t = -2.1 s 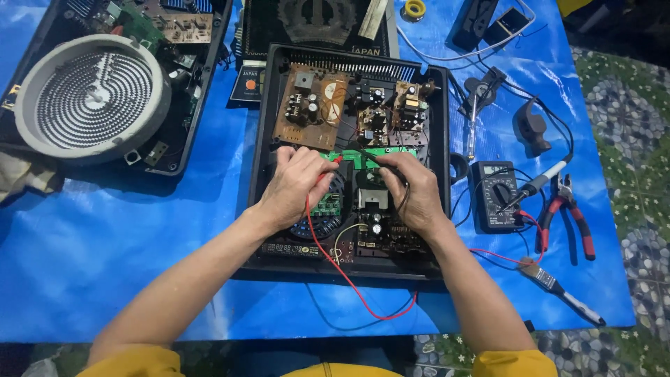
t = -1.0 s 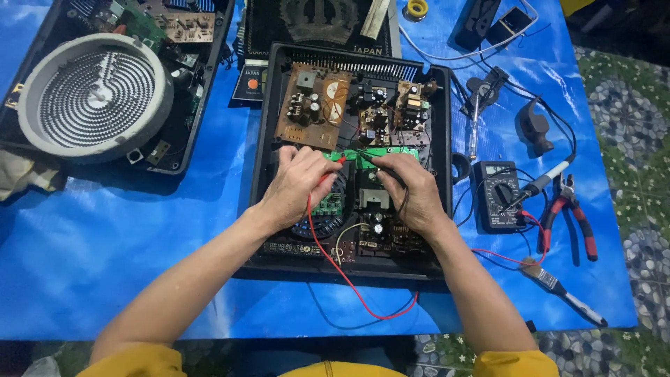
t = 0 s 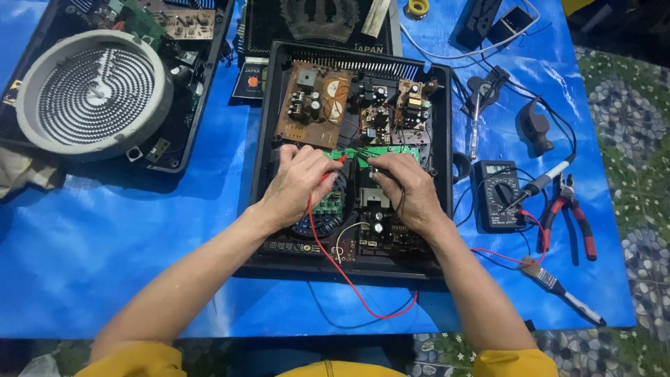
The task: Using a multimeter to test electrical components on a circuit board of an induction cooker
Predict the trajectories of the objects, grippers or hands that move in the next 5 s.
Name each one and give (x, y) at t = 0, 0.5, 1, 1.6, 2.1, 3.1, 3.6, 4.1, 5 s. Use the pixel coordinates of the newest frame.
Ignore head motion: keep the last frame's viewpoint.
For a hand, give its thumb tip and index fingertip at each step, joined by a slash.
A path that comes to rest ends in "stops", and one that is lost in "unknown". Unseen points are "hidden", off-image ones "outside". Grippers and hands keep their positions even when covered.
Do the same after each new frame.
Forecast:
right hand: (374, 174)/(369, 159) (374, 172)/(369, 158) (372, 173)/(368, 159) (374, 173)/(366, 158) (371, 176)/(365, 163) (371, 173)/(365, 160) (375, 171)/(366, 161) (383, 165)/(377, 155) (384, 164)/(378, 153)

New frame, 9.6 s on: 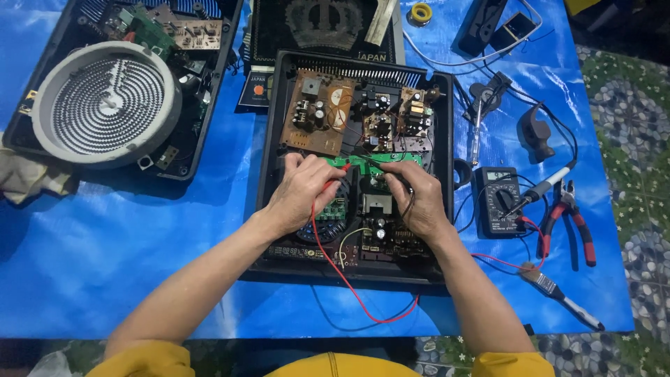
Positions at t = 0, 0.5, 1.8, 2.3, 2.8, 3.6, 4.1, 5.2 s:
red multimeter probe: (341, 172) (342, 172) (323, 170) stops
left hand: (339, 183)/(341, 177) (339, 183)/(341, 177) (328, 172)/(330, 171) stops

